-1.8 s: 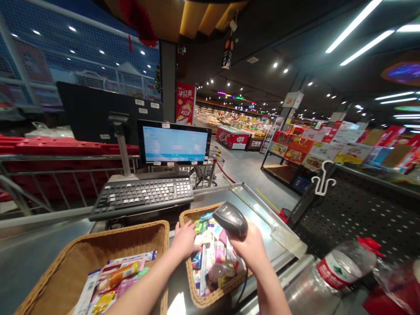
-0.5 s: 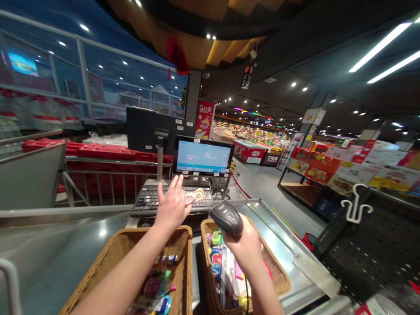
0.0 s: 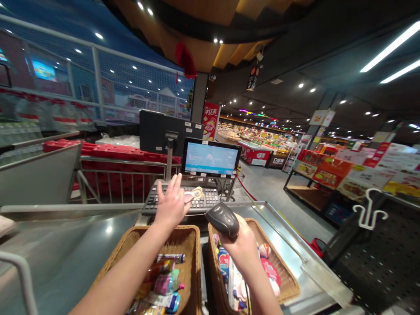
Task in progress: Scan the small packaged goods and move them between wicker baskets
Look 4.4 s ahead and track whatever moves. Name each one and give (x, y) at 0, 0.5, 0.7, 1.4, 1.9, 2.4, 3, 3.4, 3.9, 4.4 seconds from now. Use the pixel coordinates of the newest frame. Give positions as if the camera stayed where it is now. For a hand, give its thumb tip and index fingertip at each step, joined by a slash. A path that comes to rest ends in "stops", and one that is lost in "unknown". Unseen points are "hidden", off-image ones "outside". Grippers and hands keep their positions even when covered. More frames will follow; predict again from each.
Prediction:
black handheld barcode scanner: (223, 220) (217, 222) (217, 224) (213, 227) (204, 231) (191, 237) (185, 242) (214, 241) (262, 240) (273, 236)
small pink and yellow flat packet: (194, 194) (190, 195) (189, 196) (182, 202) (170, 216) (158, 249) (144, 288) (145, 288) stops
left hand: (190, 199)/(185, 195) (184, 200)/(182, 195) (183, 201)/(181, 196) (175, 206)/(173, 202) (162, 221)/(161, 218) (151, 254)/(150, 247) (136, 299)/(144, 277) (164, 274)/(167, 258) (223, 244)/(218, 238) (231, 235)/(226, 234)
right hand: (226, 234)/(220, 217) (220, 238)/(214, 222) (220, 239)/(215, 222) (216, 240)/(211, 226) (207, 244)/(202, 229) (192, 252)/(188, 240) (187, 260)/(183, 249) (215, 256)/(213, 251) (262, 254)/(259, 245) (274, 248)/(272, 242)

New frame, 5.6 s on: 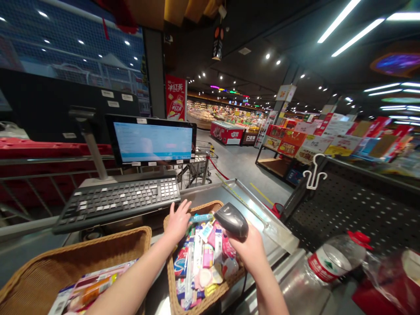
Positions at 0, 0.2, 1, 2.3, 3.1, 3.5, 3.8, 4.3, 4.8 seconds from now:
black handheld barcode scanner: (232, 221) (228, 221) (204, 224) (159, 242) (145, 252) (136, 259) (126, 266) (130, 264) (194, 252)
blue tube with green cap: (200, 218) (196, 215) (157, 211) (109, 211) (103, 221) (97, 245) (95, 266) (88, 277) (88, 277)
left hand: (190, 221)/(190, 221) (184, 219)/(185, 218) (138, 219)/(139, 215) (74, 223)/(83, 217) (61, 238)/(70, 230) (56, 264)/(65, 256) (56, 281)/(64, 277) (58, 286)/(66, 291) (94, 268)/(101, 258)
right hand: (230, 233)/(228, 224) (228, 233)/(225, 225) (203, 237)/(203, 228) (159, 261)/(158, 248) (144, 275)/(142, 264) (135, 282)/(134, 268) (125, 290)/(123, 275) (127, 288)/(127, 276) (190, 272)/(192, 263)

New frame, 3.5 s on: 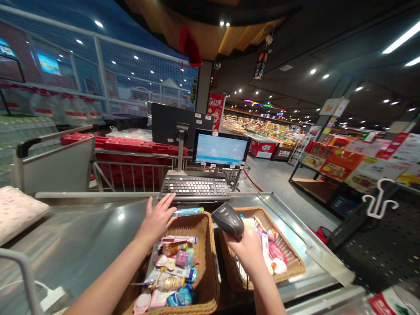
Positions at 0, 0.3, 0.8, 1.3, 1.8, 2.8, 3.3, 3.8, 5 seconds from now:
black handheld barcode scanner: (228, 220) (224, 223) (225, 223) (263, 230) (301, 232) (312, 233) (302, 227) hidden (252, 215)
blue tube with green cap: (188, 212) (182, 226) (172, 234) stops
long white packet with purple ends: (268, 240) (268, 240) (268, 240) (268, 240) (268, 240) (272, 235) (258, 213) (241, 202) (220, 197)
left hand: (173, 215)/(176, 212) (167, 226)/(169, 226) (165, 231)/(167, 236) (181, 227)/(183, 223) (250, 239)/(250, 243) (270, 243)/(269, 246) (257, 217)/(255, 223) (240, 206)/(239, 211) (219, 200)/(218, 204)
right hand: (230, 234)/(227, 226) (226, 236)/(223, 227) (226, 236)/(224, 230) (263, 241)/(262, 237) (297, 241)/(297, 237) (309, 242)/(307, 237) (300, 236)/(297, 230) unknown

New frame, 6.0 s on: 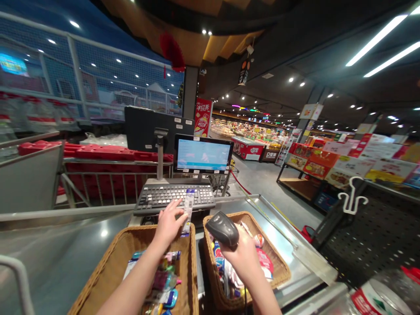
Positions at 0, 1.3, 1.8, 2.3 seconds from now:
black handheld barcode scanner: (223, 229) (196, 238) (244, 236) (288, 239)
long white packet with purple ends: (188, 210) hidden (139, 267) (139, 267)
right hand: (225, 243)/(220, 232) (196, 253)/(194, 243) (243, 251)/(241, 241) (284, 250)/(283, 243)

